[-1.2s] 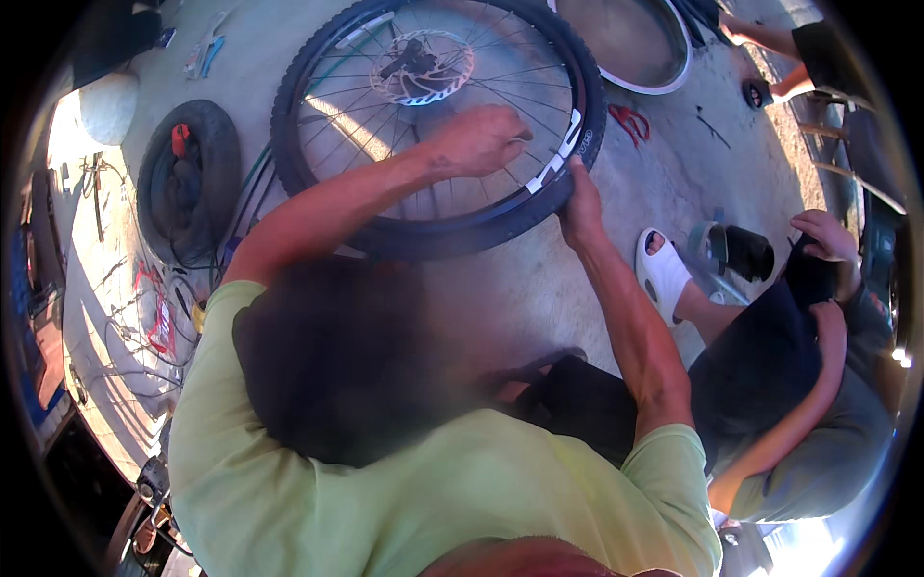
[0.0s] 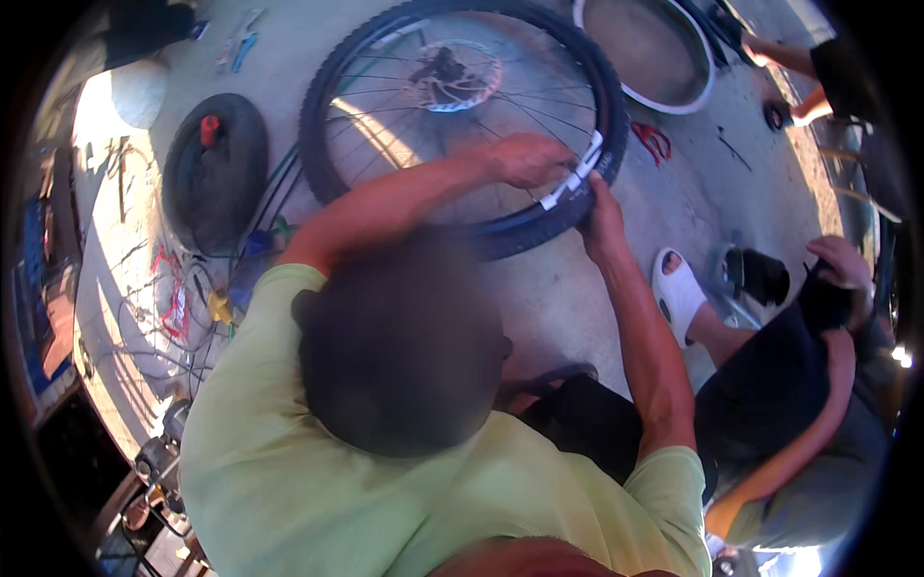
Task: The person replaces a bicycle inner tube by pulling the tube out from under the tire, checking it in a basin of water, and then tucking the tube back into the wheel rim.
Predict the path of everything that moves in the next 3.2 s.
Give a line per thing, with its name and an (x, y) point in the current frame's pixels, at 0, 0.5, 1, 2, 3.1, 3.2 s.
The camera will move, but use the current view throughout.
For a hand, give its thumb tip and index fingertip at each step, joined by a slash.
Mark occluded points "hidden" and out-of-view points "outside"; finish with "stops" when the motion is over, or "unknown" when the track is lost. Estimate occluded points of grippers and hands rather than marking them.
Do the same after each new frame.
left hand: (565, 175)/(572, 169) (564, 174)/(572, 170) (519, 145)/(526, 132) (312, 129)/(313, 123) (319, 95)/(318, 92) (314, 93)/(313, 92)
right hand: (595, 174)/(576, 178) (598, 180)/(584, 184) (590, 175)/(576, 176) (589, 187)/(576, 202) stops

